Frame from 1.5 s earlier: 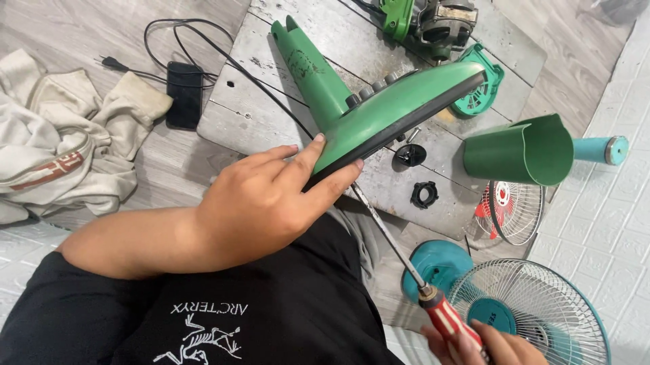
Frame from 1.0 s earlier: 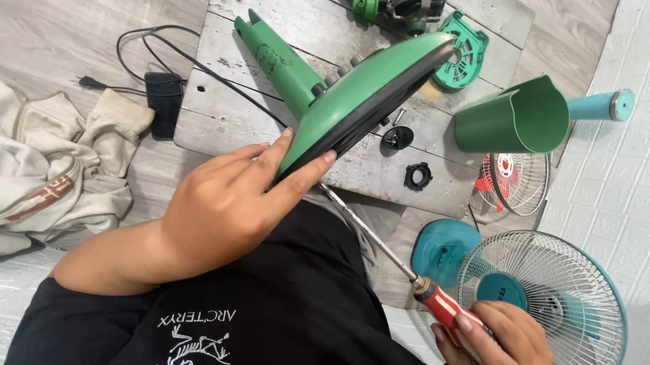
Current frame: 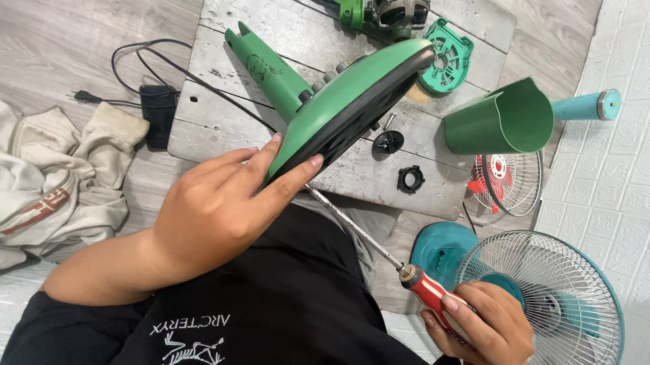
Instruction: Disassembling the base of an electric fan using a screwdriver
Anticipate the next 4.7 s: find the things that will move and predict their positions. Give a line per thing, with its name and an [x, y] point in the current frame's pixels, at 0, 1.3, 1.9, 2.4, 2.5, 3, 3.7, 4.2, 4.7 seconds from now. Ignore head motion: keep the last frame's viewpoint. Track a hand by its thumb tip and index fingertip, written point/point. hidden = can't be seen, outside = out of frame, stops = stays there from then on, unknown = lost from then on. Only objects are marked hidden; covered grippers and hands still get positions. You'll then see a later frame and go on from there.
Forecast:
red and white handled screwdriver: [404, 271] [395, 278] [409, 268] [381, 268] [395, 268] [409, 265] [379, 264] [382, 275] [393, 271]
left hand: [286, 177]/[314, 151] [286, 176]/[297, 139] [286, 175]/[295, 133] [283, 171]/[295, 132] [283, 174]/[295, 132] [282, 183]/[303, 134] [289, 179]/[302, 141] [293, 177]/[309, 128] [281, 177]/[310, 148]
right hand: [425, 312]/[449, 296] [426, 308]/[422, 299] [438, 312]/[442, 287] [412, 311]/[394, 265] [421, 313]/[412, 263] [431, 300]/[435, 281] [397, 309]/[389, 265] [433, 304]/[387, 247] [413, 313]/[429, 319]

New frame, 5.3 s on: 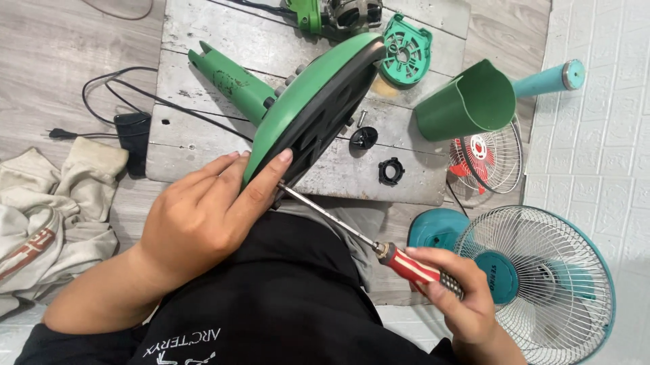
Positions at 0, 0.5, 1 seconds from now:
red and white handled screwdriver: [378, 248] [372, 257] [370, 229]
left hand: [265, 173]/[280, 148] [259, 178]/[247, 123] [271, 179]/[250, 125]
right hand: [429, 289]/[410, 255] [400, 285]/[394, 283] [419, 242]/[400, 228]

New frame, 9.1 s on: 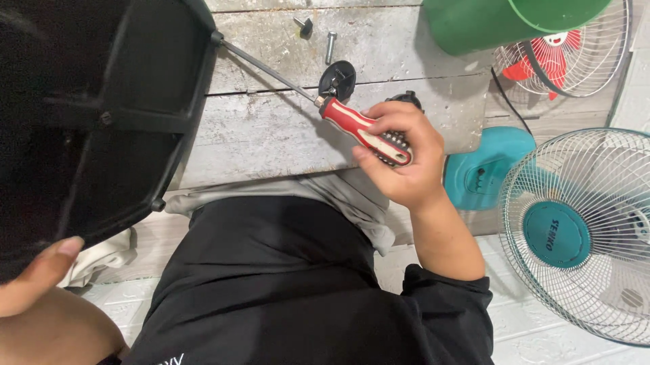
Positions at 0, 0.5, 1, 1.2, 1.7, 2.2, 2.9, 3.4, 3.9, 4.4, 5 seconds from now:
red and white handled screwdriver: [320, 102] [377, 125] [447, 147] [453, 149] [455, 151] [444, 134] [417, 126] [411, 128] [412, 135] [424, 134] [419, 143]
green fan base with black underside: [96, 112] [106, 106] [128, 94] stops
small black rubber foot with screw: [306, 28] [306, 28] [306, 28] [306, 28] [306, 28] [311, 47] [318, 75] [319, 82] [315, 105] [312, 102] [305, 110]
right hand: [358, 150]/[375, 131] [405, 169]/[424, 154] [488, 179]/[501, 164] [491, 179]/[503, 163] [497, 172]/[506, 153] [490, 152]/[502, 136] [466, 147]/[485, 136] [458, 149]/[477, 139] [462, 149]/[480, 136] [471, 152]/[490, 140] [471, 159]/[491, 145]

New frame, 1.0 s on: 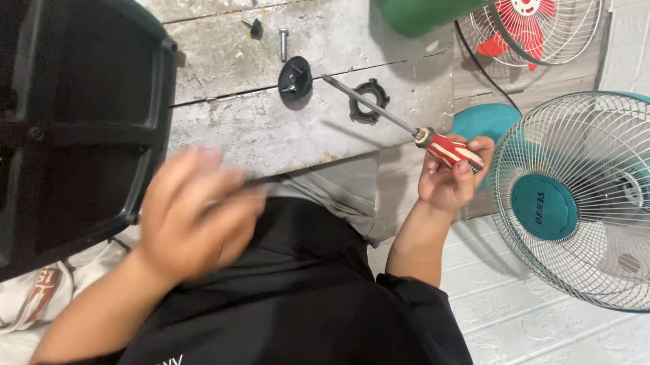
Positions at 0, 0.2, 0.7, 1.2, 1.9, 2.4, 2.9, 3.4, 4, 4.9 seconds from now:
red and white handled screwdriver: [418, 135] [426, 136] [427, 138] [412, 122] [386, 118] [380, 121] [383, 127] [394, 125] [391, 135] [383, 154]
small black rubber foot with screw: [256, 28] [256, 28] [256, 28] [262, 50] [272, 81] [274, 88] [270, 111] [266, 108] [262, 118] [261, 111]
left hand: [251, 205]/[251, 200] [270, 104]/[283, 71] [261, 72]/[276, 37] [269, 63]/[274, 45] [277, 76]/[274, 64] [282, 86]/[279, 78] [276, 117]/[272, 101] [271, 117]/[270, 100] [253, 118]/[270, 107] [253, 105]/[266, 96]
right hand: [462, 163]/[474, 146] [466, 162]/[477, 144] [470, 154]/[477, 134] [459, 135]/[469, 117] [436, 133]/[455, 119] [428, 135]/[448, 123] [433, 135]/[450, 120] [442, 137]/[460, 123] [444, 145]/[462, 128] [413, 179]/[441, 184]

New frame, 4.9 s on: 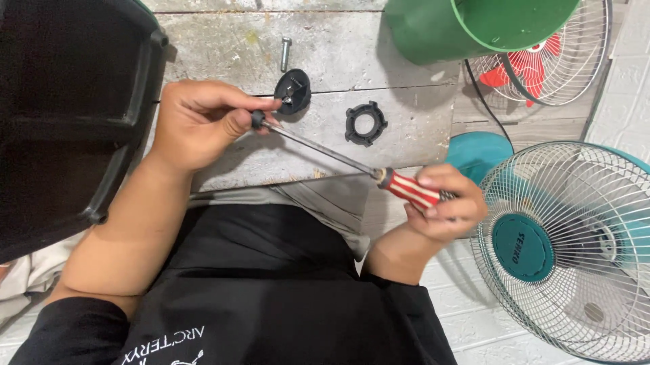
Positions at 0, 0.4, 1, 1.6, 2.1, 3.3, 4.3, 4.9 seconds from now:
red and white handled screwdriver: [376, 174] [384, 191] [386, 184] [381, 204] [380, 210] [390, 230] [366, 211] [381, 208]
small black rubber foot with screw: [257, 120] [271, 130] [253, 142] [238, 153] [244, 156] [283, 160] [238, 148] [268, 130]
left hand: [249, 118]/[264, 107] [270, 135]/[276, 119] [249, 152]/[261, 131] [227, 162]/[230, 143] [233, 163]/[235, 147] [278, 170]/[268, 159] [232, 158]/[247, 133] [178, 202]/[198, 104]
right hand: [402, 204]/[428, 215] [416, 228]/[438, 237] [444, 211]/[457, 195] [444, 237]/[460, 221] [441, 250]/[463, 238] [418, 279]/[443, 286] [395, 260]/[425, 260] [411, 256]/[438, 254]

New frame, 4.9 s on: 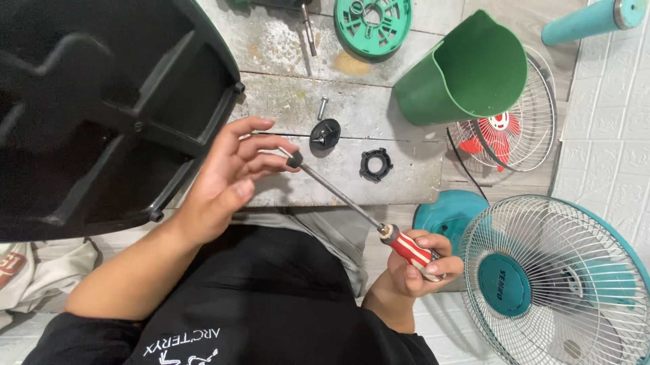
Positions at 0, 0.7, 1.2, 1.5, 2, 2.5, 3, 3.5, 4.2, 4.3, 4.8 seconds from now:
red and white handled screwdriver: [383, 229] [351, 152] [326, 126] [324, 125] [325, 123] [328, 118] [327, 114] [322, 101] [320, 105] [318, 108] [316, 94]
green fan base with black underside: [114, 112] [94, 110] [98, 110] [100, 108] [100, 106] [99, 105] [94, 108] [94, 120] [99, 127] [96, 126] [64, 127]
small black rubber foot with screw: [295, 159] [230, 38] [187, 1] outside [187, 1] outside outside outside outside outside outside
left hand: [254, 186]/[269, 124] [32, 150]/outside [46, 140]/outside [48, 142]/outside [43, 144]/outside [45, 140]/outside [39, 138]/outside [100, 29]/outside [125, 18]/outside [126, 22]/outside [33, 259]/outside
right hand: [408, 270]/[431, 268] [389, 203]/[416, 199] [367, 181]/[395, 175] [367, 180]/[394, 175] [367, 178]/[394, 172] [375, 175]/[402, 168] [384, 178]/[423, 166] [397, 189]/[447, 154] [410, 214]/[452, 186] [398, 212]/[447, 185] [387, 168]/[434, 157]

